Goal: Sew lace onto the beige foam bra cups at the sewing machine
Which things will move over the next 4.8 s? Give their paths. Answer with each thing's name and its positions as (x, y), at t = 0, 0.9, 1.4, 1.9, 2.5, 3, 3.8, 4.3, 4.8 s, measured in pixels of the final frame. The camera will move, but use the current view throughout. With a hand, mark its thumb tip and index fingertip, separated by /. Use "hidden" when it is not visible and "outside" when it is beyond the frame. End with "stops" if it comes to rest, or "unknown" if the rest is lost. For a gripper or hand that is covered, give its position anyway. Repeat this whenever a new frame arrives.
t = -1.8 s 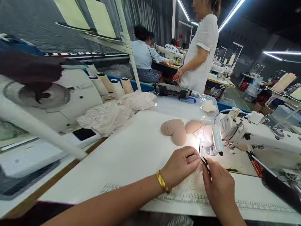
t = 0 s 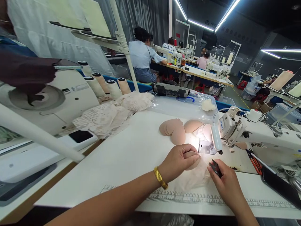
beige foam bra cup with lace: (196, 171) (197, 176) (197, 172) (197, 171) (198, 172) (197, 182) (191, 183) (192, 190) (191, 192)
black thread snips: (215, 168) (218, 171) (218, 173) (219, 172) (220, 164) (218, 166) (223, 174) (218, 177) (219, 174)
left hand: (199, 157)/(196, 159) (203, 171)/(203, 171) (203, 165)/(200, 166) (202, 164)/(199, 164) (201, 162)/(200, 163) (206, 176)/(203, 160) (206, 165)/(200, 170) (205, 167)/(200, 173) (205, 168)/(201, 170)
right hand: (210, 167)/(212, 172) (208, 166)/(210, 171) (208, 170)/(208, 165) (211, 165)/(209, 168) (214, 162)/(211, 167) (212, 164)/(208, 167) (218, 168)/(215, 171) (210, 174)/(208, 180) (210, 172)/(208, 178)

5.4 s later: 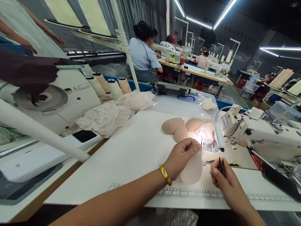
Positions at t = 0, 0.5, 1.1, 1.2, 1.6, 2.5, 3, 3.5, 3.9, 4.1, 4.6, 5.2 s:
beige foam bra cup with lace: (192, 167) (195, 178) (195, 182) (194, 182) (196, 172) (197, 184) (207, 181) (203, 188) (204, 182) (204, 181) (207, 176) (209, 171)
black thread snips: (222, 169) (222, 161) (216, 167) (222, 162) (233, 172) (233, 166) (240, 172) stops
left hand: (201, 146)/(197, 151) (205, 153)/(200, 160) (205, 156)/(202, 162) (206, 157)/(203, 163) (207, 160)/(204, 165) (211, 164)/(203, 169) (201, 187)/(203, 200) (201, 183)/(202, 179) (201, 177)/(203, 170) (203, 167)/(199, 166) (203, 160)/(204, 161) (208, 157)/(209, 157)
right hand: (212, 170)/(211, 174) (212, 157)/(212, 162) (208, 166)/(210, 169) (212, 164)/(213, 166) (225, 169)/(224, 173) (222, 165)/(225, 157) (218, 189)/(208, 195) (216, 189)/(212, 170) (211, 183)/(219, 158) (209, 182)/(218, 157) (213, 179)/(219, 158) (213, 173)/(219, 156)

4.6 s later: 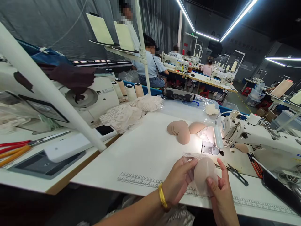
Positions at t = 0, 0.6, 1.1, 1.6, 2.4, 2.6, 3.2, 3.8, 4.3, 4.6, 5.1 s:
beige foam bra cup with lace: (205, 174) (207, 170) (206, 163) (203, 158) (199, 157) (200, 158) (200, 160) (200, 162) (198, 164) (201, 169) (204, 184)
left hand: (201, 157)/(203, 159) (206, 155)/(208, 156) (209, 151)/(208, 151) (203, 146)/(202, 145) (200, 143)/(199, 144) (200, 143)/(198, 145) (210, 163)/(206, 163) (208, 168)/(203, 169) (210, 175)/(202, 176) (201, 174)/(202, 167) (202, 177)/(205, 182)
right hand: (210, 176)/(218, 160) (211, 172)/(219, 159) (212, 169)/(217, 157) (208, 174)/(216, 157) (209, 173)/(215, 157) (208, 173)/(214, 157) (210, 172)/(211, 165) (211, 175)/(208, 173) (214, 174)/(211, 175) (215, 176)/(212, 176) (214, 177)/(211, 181)

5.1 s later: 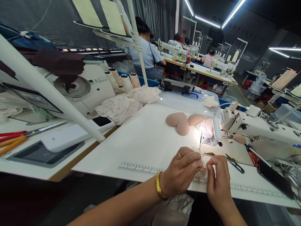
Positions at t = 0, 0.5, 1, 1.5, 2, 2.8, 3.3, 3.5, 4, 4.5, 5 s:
beige foam bra cup with lace: (202, 172) (202, 172) (200, 174) (198, 177) (200, 177) (199, 164) (207, 167) (205, 166) (203, 169) (203, 166) (195, 150)
left hand: (199, 165)/(202, 170) (198, 164)/(204, 167) (197, 165)/(204, 170) (201, 159)/(198, 162) (204, 160)/(203, 157) (190, 153)/(193, 154) (191, 169)/(191, 166) (193, 184)/(200, 184) (201, 155)/(209, 158) (206, 153)/(208, 156) (194, 136)/(195, 137)
right hand: (211, 166)/(208, 169) (213, 168)/(209, 170) (210, 169)/(204, 167) (208, 166)/(203, 169) (208, 163)/(207, 167) (213, 176)/(210, 173) (213, 164)/(222, 148) (211, 165)/(222, 149) (209, 165)/(219, 150) (209, 161)/(217, 148) (204, 164)/(211, 150)

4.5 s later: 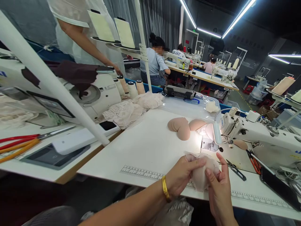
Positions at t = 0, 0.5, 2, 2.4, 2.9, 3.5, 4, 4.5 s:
beige foam bra cup with lace: (203, 171) (196, 155) (212, 161) stops
left hand: (207, 157)/(208, 160) (195, 140)/(196, 142) (201, 160)/(202, 164) (201, 161)/(202, 164) (202, 159)/(203, 162) stops
right hand: (210, 166)/(218, 153) (205, 169)/(211, 155) (220, 153)/(214, 153) (219, 154)/(212, 153) (220, 153)/(213, 149) stops

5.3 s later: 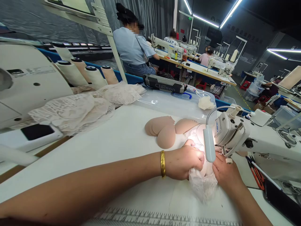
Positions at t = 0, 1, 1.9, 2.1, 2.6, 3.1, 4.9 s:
beige foam bra cup with lace: (205, 171) (202, 162) (199, 153) (200, 152) (199, 157) stops
black thread snips: hidden hidden hidden hidden (238, 193) hidden (224, 164)
left hand: (190, 170)/(192, 175) (194, 161)/(196, 164) (190, 164)/(193, 161) (190, 173)/(192, 165) (188, 165)/(191, 171) (193, 156)/(197, 163) (195, 157)/(200, 160)
right hand: (216, 161)/(208, 158) (222, 160)/(213, 156) (208, 172)/(204, 163) (215, 165)/(207, 165) (219, 169)/(211, 171) (213, 162)/(208, 158) (218, 159)/(216, 158)

